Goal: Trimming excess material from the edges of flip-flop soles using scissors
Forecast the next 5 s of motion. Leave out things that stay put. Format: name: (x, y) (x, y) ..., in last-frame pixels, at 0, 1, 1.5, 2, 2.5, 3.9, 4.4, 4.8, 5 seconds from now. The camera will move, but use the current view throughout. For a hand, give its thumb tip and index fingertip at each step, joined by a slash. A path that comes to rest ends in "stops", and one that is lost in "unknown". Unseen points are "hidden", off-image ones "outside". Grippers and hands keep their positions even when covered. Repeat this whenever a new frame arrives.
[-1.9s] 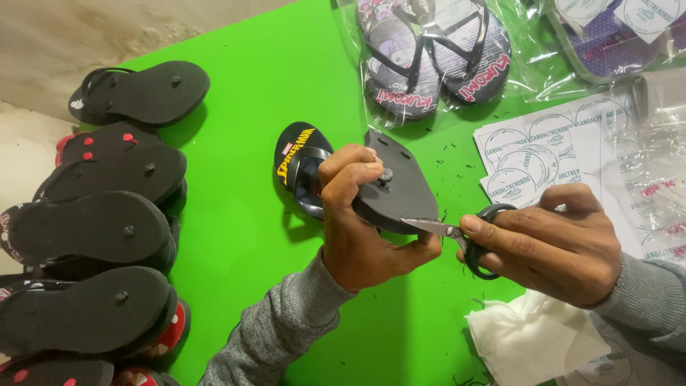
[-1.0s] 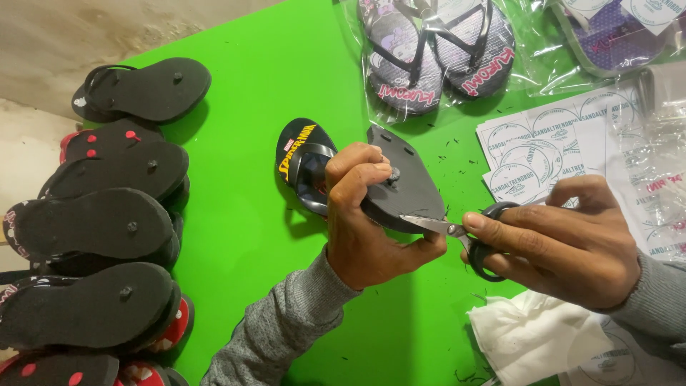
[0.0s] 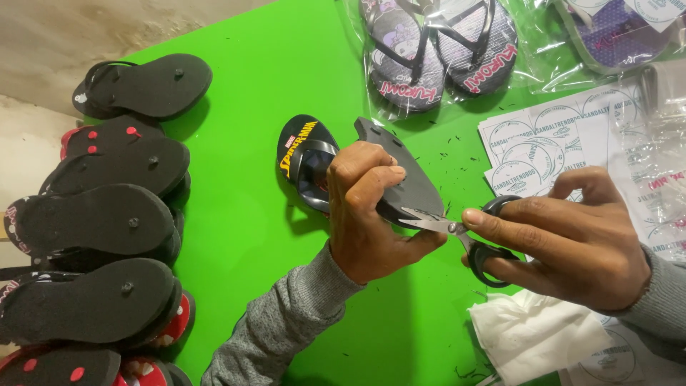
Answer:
black-soled flip-flop: (397, 177) (386, 173) (387, 173) (384, 171) (384, 172) (376, 165) (370, 161) (377, 166) (392, 175)
black-handled scissors: (461, 229) (456, 222) (457, 226) (457, 225) (458, 221) (458, 214) (463, 218) stops
left hand: (446, 212)/(395, 173) (446, 216)/(397, 162) (454, 218)/(398, 163) (450, 213)/(396, 161) (446, 213)/(400, 162) (438, 203)/(403, 159) (424, 186)/(404, 164) (438, 200)/(401, 162) (442, 217)/(375, 174)
right hand: (475, 244)/(470, 217) (480, 243)/(473, 212) (470, 244)/(470, 214) (473, 251)/(473, 210) (480, 246)/(473, 212) (482, 241)/(472, 208) (484, 262)/(472, 213) (485, 249)/(475, 208) (483, 253)/(481, 205)

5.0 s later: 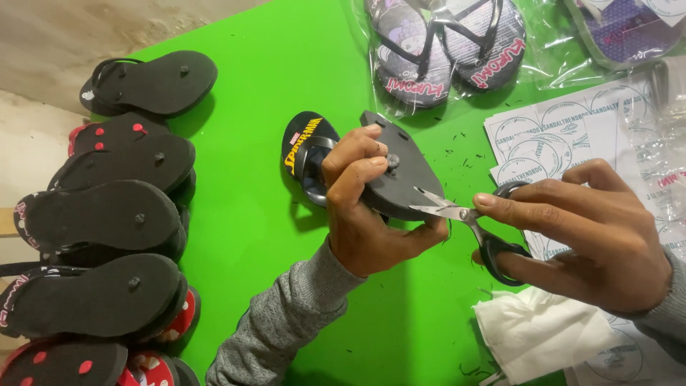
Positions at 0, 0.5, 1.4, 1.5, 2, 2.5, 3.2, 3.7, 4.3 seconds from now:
black-soled flip-flop: (398, 172) (413, 182) (404, 175) (408, 179) (410, 175) (416, 179) (417, 177) (421, 178) (390, 156)
black-handled scissors: (471, 216) (469, 230) (477, 212) (476, 215) (474, 220) (471, 223) (470, 223) (471, 227) (497, 179)
left hand: (448, 214)/(380, 170) (458, 223)/(396, 178) (431, 217)/(357, 144) (434, 219)/(368, 148) (435, 216)/(368, 154) (443, 221)/(379, 162) (447, 219)/(382, 166) (452, 225)/(387, 173) (377, 193)/(323, 135)
right hand: (489, 250)/(487, 202) (483, 249)/(481, 214) (494, 245)/(489, 196) (495, 246)/(487, 200) (495, 254)/(486, 205) (505, 242)/(490, 208) (503, 241)/(487, 205) (488, 252)/(482, 210) (515, 230)/(514, 166)

